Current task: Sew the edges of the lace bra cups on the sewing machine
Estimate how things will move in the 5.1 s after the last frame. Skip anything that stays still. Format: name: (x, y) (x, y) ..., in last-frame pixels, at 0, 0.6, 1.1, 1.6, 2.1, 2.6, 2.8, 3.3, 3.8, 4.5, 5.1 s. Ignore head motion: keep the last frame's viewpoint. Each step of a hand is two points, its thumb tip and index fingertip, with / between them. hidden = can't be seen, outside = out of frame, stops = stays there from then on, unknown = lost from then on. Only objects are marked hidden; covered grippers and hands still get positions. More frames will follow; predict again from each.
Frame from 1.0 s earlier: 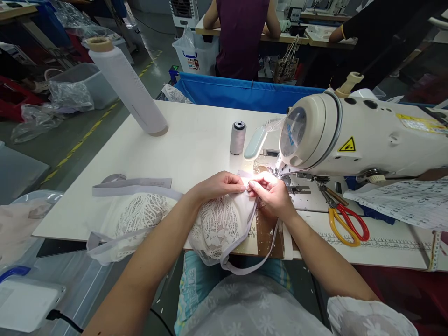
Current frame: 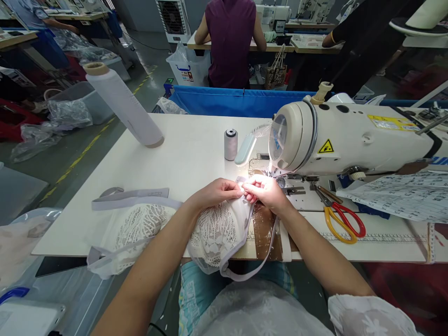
left hand: (245, 194)/(234, 200) (244, 193)/(234, 200) (245, 194)/(236, 202) (243, 193)/(234, 199) (243, 193)/(235, 199) (245, 194)/(237, 201) (245, 195)/(238, 202) (243, 191)/(232, 198) (240, 188)/(230, 195) (240, 188)/(233, 194) (236, 181)/(232, 188)
right hand: (239, 186)/(245, 189) (239, 185)/(245, 189) (239, 187)/(244, 192) (241, 183)/(246, 186) (241, 185)/(245, 187) (239, 187)/(243, 191) (239, 187)/(244, 191) (241, 186)/(247, 194) (245, 189)/(236, 188) (243, 195)/(235, 195) (248, 197)/(243, 197)

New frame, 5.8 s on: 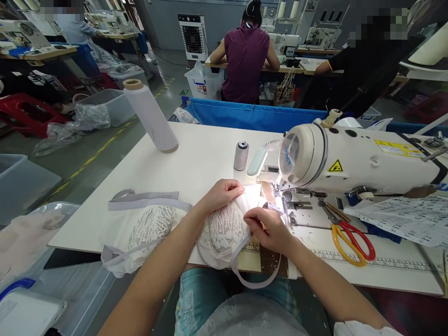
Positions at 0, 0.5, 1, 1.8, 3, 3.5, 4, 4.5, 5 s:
left hand: (246, 188)/(240, 196) (247, 196)/(242, 201) (248, 197)/(241, 203) (249, 197)/(242, 202) (251, 198)/(245, 203) (253, 200)/(245, 204) (249, 194)/(243, 200) stops
right hand: (249, 220)/(246, 224) (252, 212)/(247, 212) (254, 203)/(254, 205) (244, 212)/(240, 212) (252, 208)/(248, 207) (252, 201)/(253, 196) (256, 201)/(253, 199) (254, 203)/(251, 204) (255, 202)/(250, 203)

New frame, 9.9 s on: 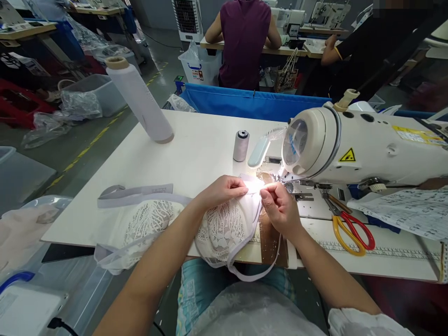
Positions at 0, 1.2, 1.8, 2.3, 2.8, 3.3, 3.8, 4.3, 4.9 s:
right hand: (261, 193)/(264, 198) (257, 200)/(250, 195) (260, 196)/(257, 197) (259, 193)/(257, 191) (259, 189)/(261, 192) (260, 196)/(258, 199) stops

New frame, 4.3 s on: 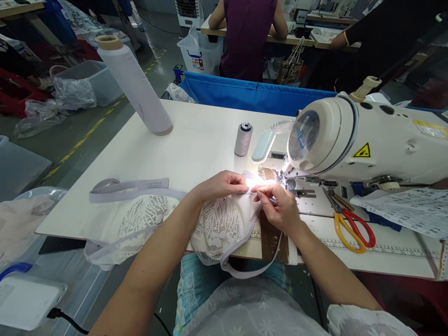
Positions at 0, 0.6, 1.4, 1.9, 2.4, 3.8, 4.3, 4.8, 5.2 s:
left hand: (249, 190)/(240, 195) (249, 191)/(240, 196) (252, 191)/(239, 195) (253, 191)/(239, 194) (253, 191)/(245, 198) (254, 198)/(241, 203) (253, 197)/(246, 203) (254, 197)/(244, 202) (254, 197)/(241, 201)
right hand: (260, 194)/(258, 196) (260, 195)/(257, 196) (253, 186)/(255, 190) (251, 185)/(253, 189) (252, 186)/(254, 189) (249, 190)/(251, 191) stops

